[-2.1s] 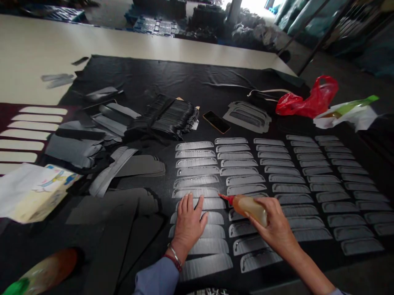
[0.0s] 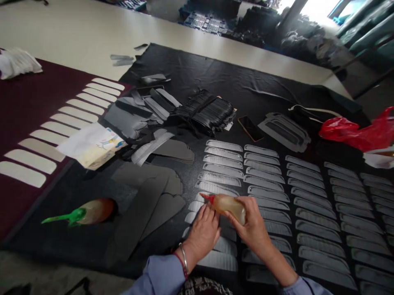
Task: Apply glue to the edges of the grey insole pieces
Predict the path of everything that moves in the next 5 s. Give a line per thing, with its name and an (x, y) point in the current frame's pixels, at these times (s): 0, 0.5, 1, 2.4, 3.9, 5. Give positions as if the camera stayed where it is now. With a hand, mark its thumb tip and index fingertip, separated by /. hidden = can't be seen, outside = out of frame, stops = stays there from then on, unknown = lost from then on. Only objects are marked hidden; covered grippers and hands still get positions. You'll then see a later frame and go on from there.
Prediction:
glue bottle with red nozzle: (227, 206) (226, 209) (236, 210) (275, 231) (239, 204) (218, 223)
left hand: (221, 229)/(220, 209) (221, 227)/(221, 210) (222, 226)/(219, 209) (223, 227)/(223, 208) (226, 229)/(223, 208) (216, 244)/(216, 226)
right hand: (230, 210)/(234, 201) (229, 215)/(233, 205) (240, 215)/(243, 204) (278, 236)/(284, 226) (241, 206)/(248, 199) (221, 229)/(225, 217)

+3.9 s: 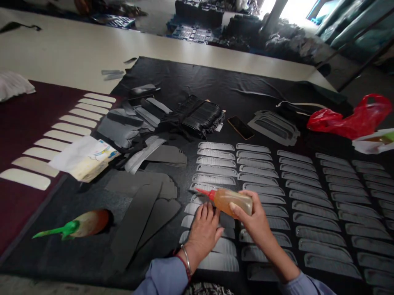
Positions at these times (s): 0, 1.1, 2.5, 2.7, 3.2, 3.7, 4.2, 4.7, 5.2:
glue bottle with red nozzle: (231, 202) (211, 222) (221, 220) (227, 223) (241, 228) (259, 239) (269, 251) (245, 235) (266, 238)
left hand: (223, 229)/(219, 208) (214, 245)/(213, 226) (214, 240)/(212, 223) (215, 241)/(212, 223) (217, 241)/(215, 221) (214, 239)/(214, 222) stops
right hand: (233, 203)/(240, 195) (214, 227)/(217, 215) (226, 226)/(227, 215) (232, 229)/(234, 217) (246, 236)/(247, 223) (264, 245)/(265, 232) (273, 260)/(276, 247) (246, 240)/(251, 228) (269, 240)/(278, 232)

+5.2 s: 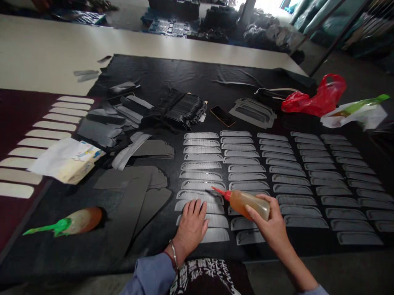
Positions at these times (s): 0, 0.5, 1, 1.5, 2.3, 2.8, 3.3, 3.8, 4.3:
glue bottle with red nozzle: (247, 205) (250, 216) (242, 210) (210, 214) (202, 212) (223, 218) (242, 220) (251, 228) (229, 219)
left hand: (207, 219)/(207, 204) (209, 221)/(210, 205) (209, 221)/(208, 205) (207, 237)/(206, 218) (207, 235)/(206, 216) (208, 232)/(206, 216) (208, 230)/(207, 217) (207, 229)/(207, 217) (209, 232)/(207, 216)
right hand: (249, 205)/(257, 198) (251, 216)/(260, 209) (244, 209)/(250, 202) (212, 217)/(217, 205) (208, 216)/(206, 205) (228, 222)/(227, 210) (247, 227)/(247, 214) (258, 235)/(258, 222) (234, 224)/(235, 212)

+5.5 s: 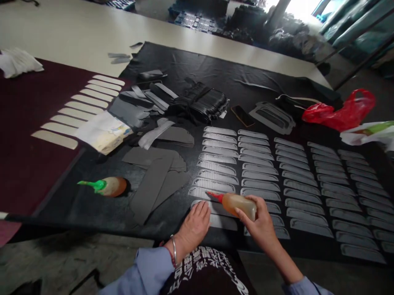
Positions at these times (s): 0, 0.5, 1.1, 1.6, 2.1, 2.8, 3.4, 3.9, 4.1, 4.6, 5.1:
glue bottle with red nozzle: (237, 206) (222, 214) (220, 214) (223, 217) (231, 217) (251, 226) (263, 230) (271, 240) (273, 242) (249, 233) (221, 233)
left hand: (210, 222)/(211, 209) (208, 231)/(214, 220) (210, 230)/(214, 219) (215, 235)/(214, 221) (216, 234)/(215, 217) (221, 231)/(219, 215) (222, 232)/(226, 215) (222, 231)/(226, 215) (222, 231)/(226, 216) (208, 245)/(214, 234) (205, 250)/(211, 235)
right hand: (239, 208)/(246, 199) (224, 219)/(227, 207) (224, 219)/(226, 207) (227, 223)/(229, 211) (236, 223)/(237, 211) (254, 231)/(258, 220) (265, 235)/(271, 224) (274, 247)/(280, 236) (273, 246)/(280, 236) (252, 237)/(259, 227) (224, 239)/(227, 225)

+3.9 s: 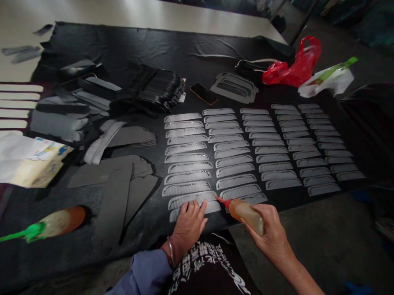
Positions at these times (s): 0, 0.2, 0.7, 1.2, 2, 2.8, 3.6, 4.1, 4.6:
glue bottle with red nozzle: (244, 214) (246, 215) (221, 216) (195, 227) (194, 227) (208, 224) (216, 222) (228, 222) (235, 222)
left hand: (205, 218)/(205, 202) (205, 218)/(206, 202) (192, 237)/(196, 224) (192, 242)/(195, 226) (191, 237)/(195, 225) (193, 235)/(196, 223) (199, 234)/(199, 214) (201, 230)/(201, 212) (205, 229)/(208, 211)
right hand: (247, 219)/(251, 208) (246, 218)/(251, 207) (225, 219)/(229, 208) (199, 231)/(198, 217) (199, 232)/(197, 218) (213, 228)/(212, 215) (221, 226)/(220, 214) (232, 226)/(234, 214) (237, 227)/(240, 214)

